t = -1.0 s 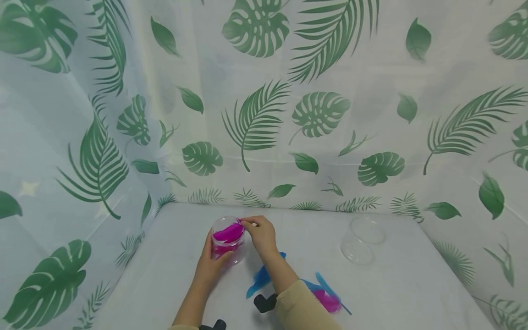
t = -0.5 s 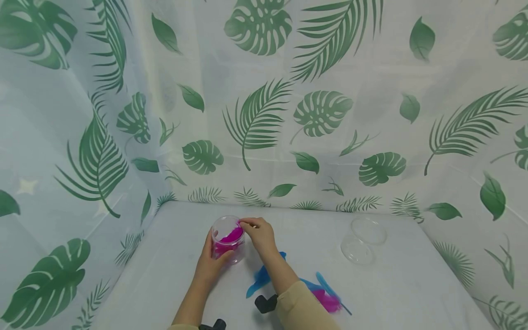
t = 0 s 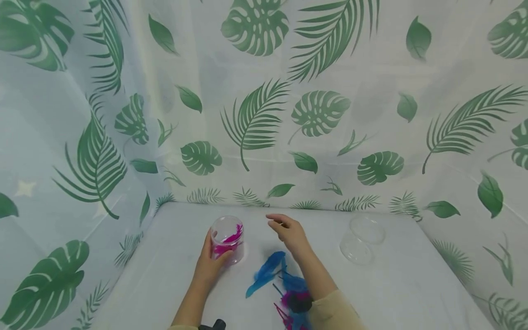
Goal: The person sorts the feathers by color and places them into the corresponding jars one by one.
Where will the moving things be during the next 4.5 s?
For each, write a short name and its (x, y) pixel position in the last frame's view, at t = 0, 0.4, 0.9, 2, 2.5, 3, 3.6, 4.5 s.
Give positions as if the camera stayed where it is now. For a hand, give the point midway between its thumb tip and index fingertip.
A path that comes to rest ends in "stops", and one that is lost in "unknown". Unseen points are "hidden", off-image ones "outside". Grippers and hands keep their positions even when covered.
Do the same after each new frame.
magenta feather: (294, 299) (294, 299) (294, 299) (305, 295) (304, 283) (286, 247) (236, 219) (233, 233)
right hand: (277, 219) (340, 258) (340, 293) (291, 294) (297, 277) (294, 225) (260, 204) (254, 217)

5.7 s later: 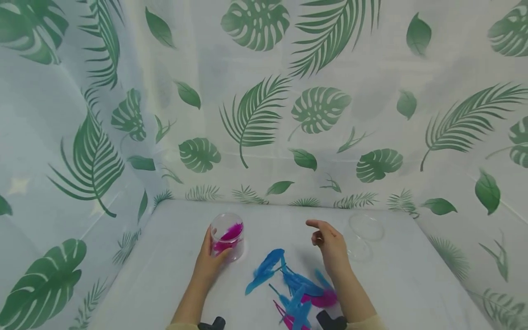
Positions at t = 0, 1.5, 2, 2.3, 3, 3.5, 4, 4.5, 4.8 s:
broad magenta feather: (321, 299) (320, 298) (319, 299) (320, 298) (324, 289) (328, 292) (326, 285) (322, 271) (301, 244)
right hand: (321, 221) (336, 298) (337, 299) (338, 298) (345, 294) (345, 286) (341, 289) (342, 276) (320, 246)

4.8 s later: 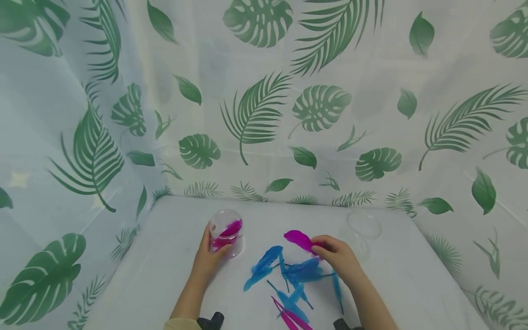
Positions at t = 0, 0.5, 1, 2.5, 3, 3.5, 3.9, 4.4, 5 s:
broad magenta feather: (300, 241) (242, 212) (224, 228) (229, 236) (229, 236) hidden hidden hidden hidden
slim magenta feather: (295, 318) (295, 318) (295, 318) (295, 318) (293, 313) (292, 313) (291, 312) (295, 301) (301, 292)
slim magenta feather: (290, 322) (290, 322) (290, 322) (290, 322) (289, 317) (287, 316) (289, 314) (295, 307) (299, 300)
right hand: (319, 243) (260, 212) (239, 224) (313, 302) (301, 316) (303, 315) (304, 314) (309, 301) (316, 290)

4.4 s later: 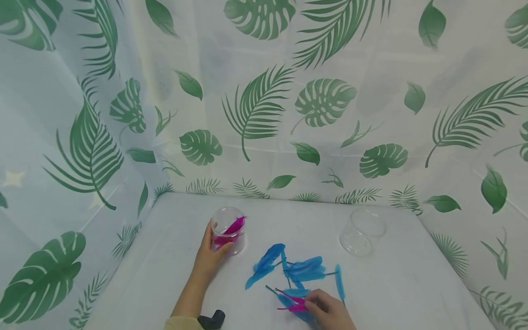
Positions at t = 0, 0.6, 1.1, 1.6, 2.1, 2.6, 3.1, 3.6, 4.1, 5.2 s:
slim magenta feather: (297, 300) (303, 291) (296, 287) (294, 279) (302, 284) (315, 286) (290, 260) (239, 219) (230, 225) (231, 228)
right hand: (312, 300) (318, 289) (302, 284) (299, 281) (302, 277) (309, 264) (299, 228) (269, 207) (254, 212) (302, 216)

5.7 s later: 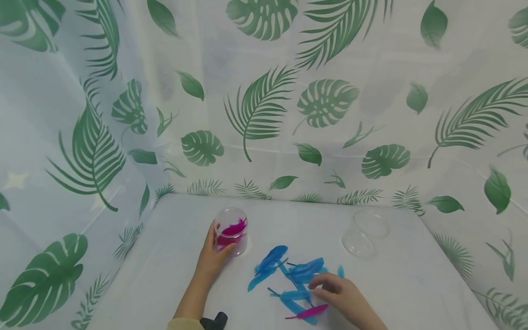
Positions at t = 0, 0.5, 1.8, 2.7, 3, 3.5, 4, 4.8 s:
slim magenta feather: (310, 313) (302, 316) (306, 310) (254, 220) (236, 225) stops
right hand: (320, 285) (299, 314) (307, 300) (273, 210) (260, 210) (250, 217) (281, 208) (388, 219)

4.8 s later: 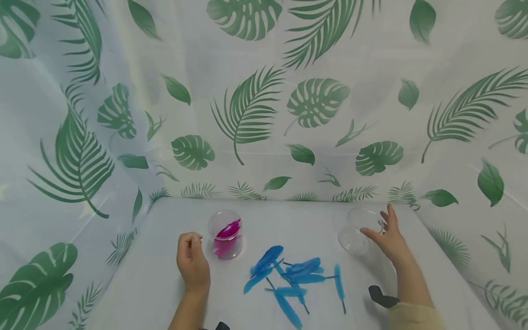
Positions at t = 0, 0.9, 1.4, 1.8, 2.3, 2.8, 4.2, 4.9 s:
empty clear plastic jar: (361, 231) (361, 238) (354, 264) (353, 263) (354, 263) (355, 263) stops
broad blue feather: (269, 257) (269, 257) (269, 257) (271, 259) (263, 255) (267, 259) (276, 243) (332, 242)
left hand: (208, 238) (268, 264) (267, 264) (268, 270) (269, 265) (258, 281) (264, 255) (314, 239)
right hand: (383, 216) (377, 226) (372, 253) stops

